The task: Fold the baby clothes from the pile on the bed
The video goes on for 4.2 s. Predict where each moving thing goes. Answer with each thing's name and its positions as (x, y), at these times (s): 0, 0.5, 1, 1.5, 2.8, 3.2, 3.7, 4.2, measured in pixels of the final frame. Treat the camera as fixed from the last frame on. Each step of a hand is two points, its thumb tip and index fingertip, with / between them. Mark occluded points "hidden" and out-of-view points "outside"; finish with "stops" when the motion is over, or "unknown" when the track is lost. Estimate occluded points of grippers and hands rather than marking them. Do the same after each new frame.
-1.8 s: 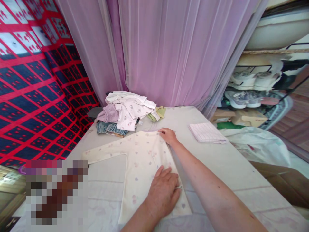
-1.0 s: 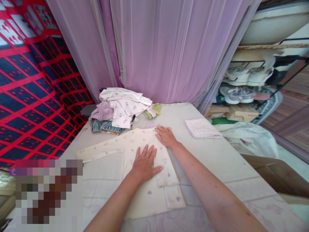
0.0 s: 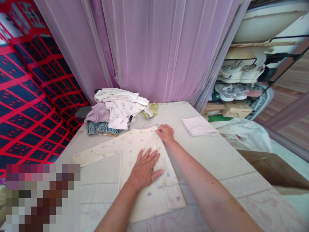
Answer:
left hand: (164, 172)/(160, 155) (161, 169)/(159, 155) (155, 158)/(153, 151) (152, 129)/(157, 129) (161, 143)/(162, 134) (167, 144)/(160, 133) (157, 145)/(158, 138) (158, 148)/(157, 139)
right hand: (157, 131)/(157, 132) (159, 135)/(159, 137) (165, 158)/(167, 160) (171, 172)/(167, 164) (171, 173)/(171, 180) (171, 175)/(171, 180) (161, 189)/(155, 179) (162, 200)/(154, 181)

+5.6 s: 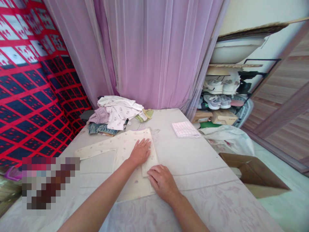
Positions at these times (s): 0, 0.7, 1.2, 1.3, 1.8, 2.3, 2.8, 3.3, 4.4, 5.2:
left hand: (149, 150)/(151, 143) (157, 138)/(151, 131) (151, 153)/(149, 143) (150, 164)/(149, 153) (148, 186)/(150, 173) (151, 193)/(155, 181) (152, 194)/(154, 182) (152, 195)/(155, 182) (156, 167)/(154, 152) unknown
right hand: (150, 176)/(147, 177) (151, 178)/(148, 179) (157, 173)/(152, 174) (157, 173)/(153, 177) (166, 177)/(159, 174) (161, 175)/(156, 174) (163, 175)/(157, 173) (160, 166)/(158, 163) (151, 131)/(150, 130) (147, 136)/(146, 131)

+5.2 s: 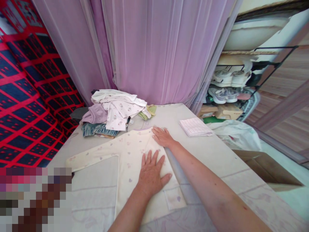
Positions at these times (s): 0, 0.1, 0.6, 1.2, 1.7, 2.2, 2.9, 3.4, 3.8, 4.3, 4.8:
right hand: (153, 136)/(152, 130) (155, 136)/(153, 130) (172, 168)/(169, 156) (170, 189)/(164, 171) (163, 203)/(156, 181) (162, 203)/(157, 182) (162, 203)/(157, 183) (162, 204)/(157, 183) (162, 203)/(157, 183) (145, 178)/(140, 165) (144, 139)/(143, 136)

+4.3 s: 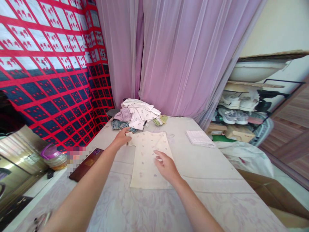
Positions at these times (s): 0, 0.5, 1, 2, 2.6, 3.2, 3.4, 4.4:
cream long-sleeved baby shirt with hearts: (152, 157) (151, 158) (157, 158) (160, 159) (160, 159) (160, 159) (159, 159) (159, 163)
left hand: (130, 139)/(130, 129) (138, 155)/(135, 152) (137, 171)/(136, 166) (155, 161)/(155, 160) (145, 135)/(147, 132) (145, 131)/(145, 131) (144, 131)/(145, 130) (143, 134)/(145, 131)
right hand: (155, 159)/(152, 151) (156, 137)/(155, 135) (172, 130)/(170, 128) (182, 134)/(181, 132) (152, 189)/(149, 180) (150, 184)/(148, 186) (148, 184)/(147, 186) (181, 143)/(185, 143)

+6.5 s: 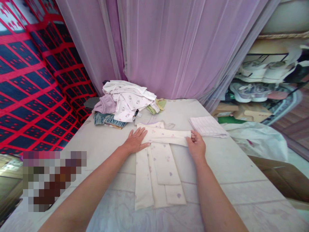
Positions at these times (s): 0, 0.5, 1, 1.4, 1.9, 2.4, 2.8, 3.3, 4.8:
left hand: (149, 144)/(147, 131) (147, 178)/(148, 159) (147, 191)/(146, 167) (145, 206)/(150, 177) (145, 216)/(149, 177) (146, 215)/(150, 178) (147, 212)/(151, 177) (146, 205)/(147, 171) (131, 146)/(135, 140)
right hand: (186, 137)/(190, 131) (159, 188)/(152, 188) (154, 209)/(145, 207) (153, 144)/(148, 143) (138, 126)/(137, 124) (138, 125)/(137, 120) (136, 143)/(136, 134) (151, 138)/(150, 129) (153, 171)/(148, 169)

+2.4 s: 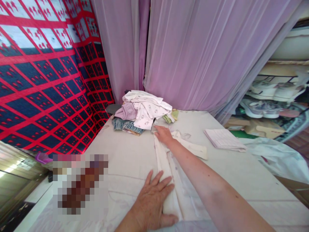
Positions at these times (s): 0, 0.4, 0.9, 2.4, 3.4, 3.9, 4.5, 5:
left hand: (178, 225)/(176, 186) (179, 223)/(177, 186) (177, 215)/(172, 179) (155, 152)/(156, 147) (157, 138)/(161, 133) (162, 138)/(163, 139) (162, 139)/(165, 137) (171, 153)/(170, 145)
right hand: (156, 132)/(154, 128) (157, 150)/(154, 141) (172, 145)/(170, 137) (180, 179)/(174, 177) (170, 193)/(166, 191) (176, 150)/(172, 150) (179, 148)/(176, 147) (175, 160)/(171, 153)

